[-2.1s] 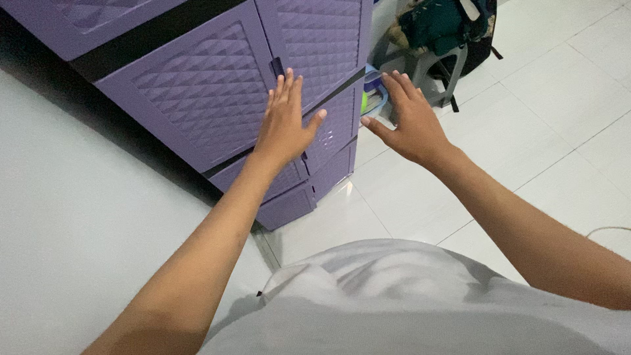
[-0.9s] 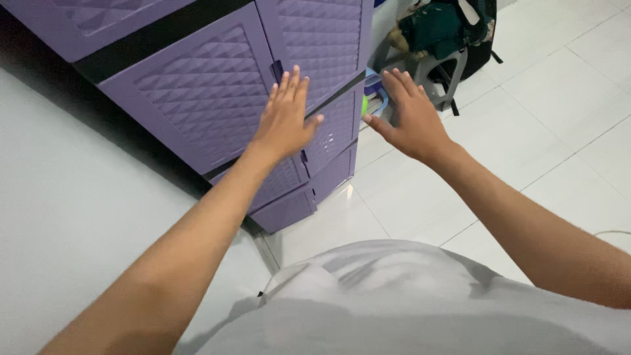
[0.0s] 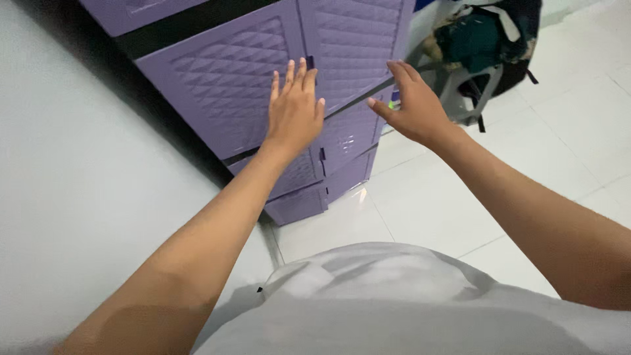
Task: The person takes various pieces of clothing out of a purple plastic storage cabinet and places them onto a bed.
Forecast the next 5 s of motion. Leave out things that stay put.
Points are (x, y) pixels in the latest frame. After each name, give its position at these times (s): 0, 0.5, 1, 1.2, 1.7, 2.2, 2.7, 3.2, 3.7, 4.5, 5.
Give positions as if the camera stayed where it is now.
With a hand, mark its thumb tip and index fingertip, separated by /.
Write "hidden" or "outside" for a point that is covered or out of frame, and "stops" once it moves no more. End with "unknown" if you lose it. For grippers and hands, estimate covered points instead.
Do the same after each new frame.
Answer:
purple quilted cabinet door: (235, 84) (235, 84) (247, 104) (235, 114) (185, 149) (171, 178) (161, 193) (146, 192) (144, 184) (144, 196) (150, 210)
purple quilted cabinet door: (355, 44) (355, 44) (355, 44) (355, 44) (353, 76) (375, 74) (373, 86) (387, 97) (461, 85) (501, 65) (516, 71)
left hand: (319, 102)/(310, 70) (282, 145)/(270, 122) (267, 167)/(253, 146) (259, 148)/(235, 126) (222, 147)/(190, 134) (211, 159)/(172, 146) (206, 166)/(166, 137) (211, 160)/(172, 136) (212, 166)/(180, 139) (220, 180)/(198, 157) (266, 191)/(238, 166)
right hand: (370, 104)/(393, 64) (323, 111)/(326, 89) (297, 115)/(305, 95) (301, 134)/(301, 122) (308, 107)/(334, 98) (325, 76)/(366, 78) (324, 99)/(373, 88) (367, 123)/(398, 92) (480, 120)/(491, 122) (535, 112)/(548, 111) (398, 173)/(415, 154)

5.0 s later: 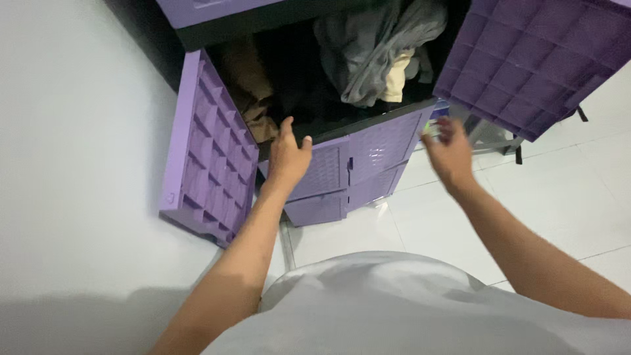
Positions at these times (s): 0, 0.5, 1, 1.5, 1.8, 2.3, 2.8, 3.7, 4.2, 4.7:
light gray garment: (367, 51) (367, 51) (378, 30) (371, 43) (386, 73) (365, 143) (381, 191) (361, 192) (370, 208) (356, 189)
cream garment: (396, 76) (396, 76) (396, 76) (396, 76) (406, 64) (388, 89) (385, 145) (413, 174) (439, 178) (484, 186)
left hand: (307, 138)/(287, 115) (354, 128)/(336, 106) (379, 77)/(356, 45) (368, 62)/(362, 42) (363, 79)/(351, 69) (351, 143)/(343, 135) (372, 147)/(352, 153) (391, 147)/(381, 127) (370, 143)/(372, 130) (373, 127)/(369, 113)
right hand: (421, 134)/(437, 122) (407, 145)/(421, 127) (401, 140)/(411, 125) (404, 140)/(415, 132) (429, 74)/(430, 93) (404, 102)/(398, 95) (409, 160)/(400, 153) (423, 198)/(450, 163) (535, 186)/(523, 184) (583, 190)/(574, 206)

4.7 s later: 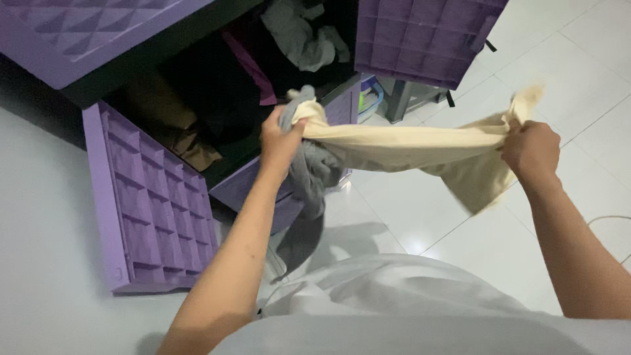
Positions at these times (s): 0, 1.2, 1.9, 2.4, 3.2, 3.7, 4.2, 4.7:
light gray garment: (308, 187) (325, 139) (311, 161) (289, 147) (259, 163) (251, 153) (252, 161) (268, 169)
cream garment: (424, 148) (381, 179) (354, 158) (328, 158) (277, 146) (261, 133) (260, 136) (285, 152)
left hand: (305, 121)/(297, 109) (276, 119)/(307, 120) (255, 125)/(287, 127) (303, 160)/(285, 145) (268, 155)/(251, 143) (256, 144)/(243, 135) (254, 141)/(239, 135) (264, 142)/(251, 137)
right hand: (509, 125)/(507, 142) (352, 57)/(343, 65) (331, 54)/(342, 75) (303, 88)/(320, 103) (312, 71)/(331, 32) (308, 39)/(318, 21) (301, 46)/(309, 35) (275, 123)/(283, 118)

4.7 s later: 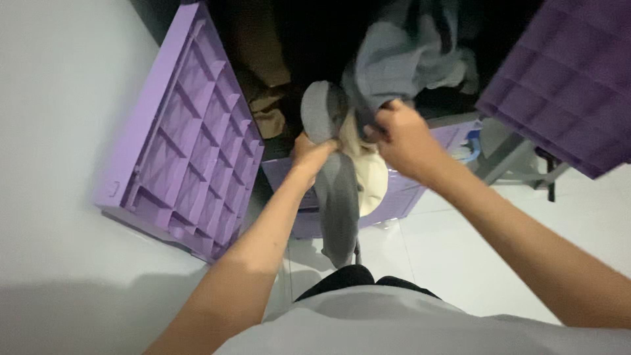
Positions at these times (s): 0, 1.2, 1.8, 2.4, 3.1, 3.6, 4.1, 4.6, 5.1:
light gray garment: (333, 173) (435, 241) outside outside outside outside outside hidden hidden
cream garment: (367, 168) (480, 225) outside outside outside outside hidden hidden hidden
dark gray garment: (385, 74) (586, 295) outside outside outside outside hidden hidden hidden
left hand: (341, 143)/(326, 130) (456, 223)/(453, 217) outside outside outside outside unknown
right hand: (368, 130)/(378, 127) (577, 289)/(588, 249) outside outside unknown

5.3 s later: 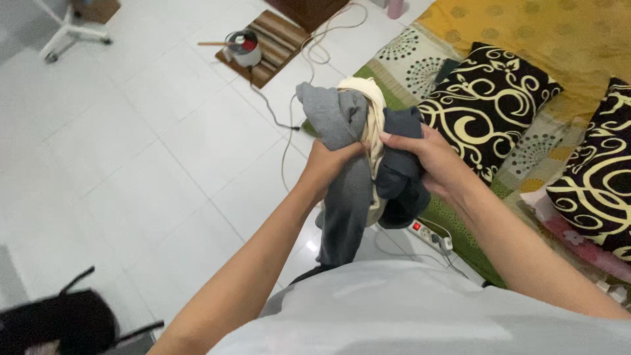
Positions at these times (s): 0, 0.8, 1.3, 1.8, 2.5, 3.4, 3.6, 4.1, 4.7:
light gray garment: (342, 168) (366, 113) (367, 90) (373, 48) (395, 35) (388, 63) (382, 60) (374, 35) (359, 19)
cream garment: (373, 133) (402, 85) (402, 62) (408, 25) (429, 27) (416, 67) (408, 64) (397, 40) outside
dark gray garment: (401, 168) (424, 135) (423, 115) (425, 83) (436, 86) (414, 127) (409, 124) (409, 94) (399, 57)
left hand: (364, 147)/(356, 137) (388, 85)/(384, 81) (390, 44)/(377, 44) outside outside (395, 20)/(384, 29) (385, 16)/(386, 26) outside/(383, 3) outside
right hand: (385, 138)/(381, 131) (411, 72)/(412, 65) (412, 29)/(412, 28) outside outside (405, 15)/(410, 21) (397, 13)/(401, 19) outside outside

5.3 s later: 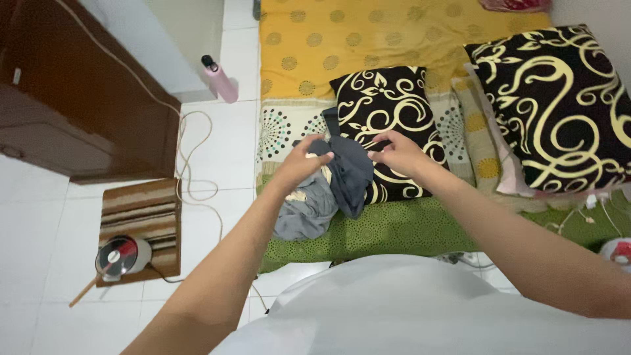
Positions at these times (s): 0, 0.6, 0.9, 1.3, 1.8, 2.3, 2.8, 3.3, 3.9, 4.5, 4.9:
left hand: (332, 157)/(322, 137) (451, 210)/(449, 167) (531, 261)/(550, 210) outside outside outside unknown
right hand: (370, 155)/(376, 141) (478, 214)/(506, 197) (549, 260)/(587, 249) outside outside unknown

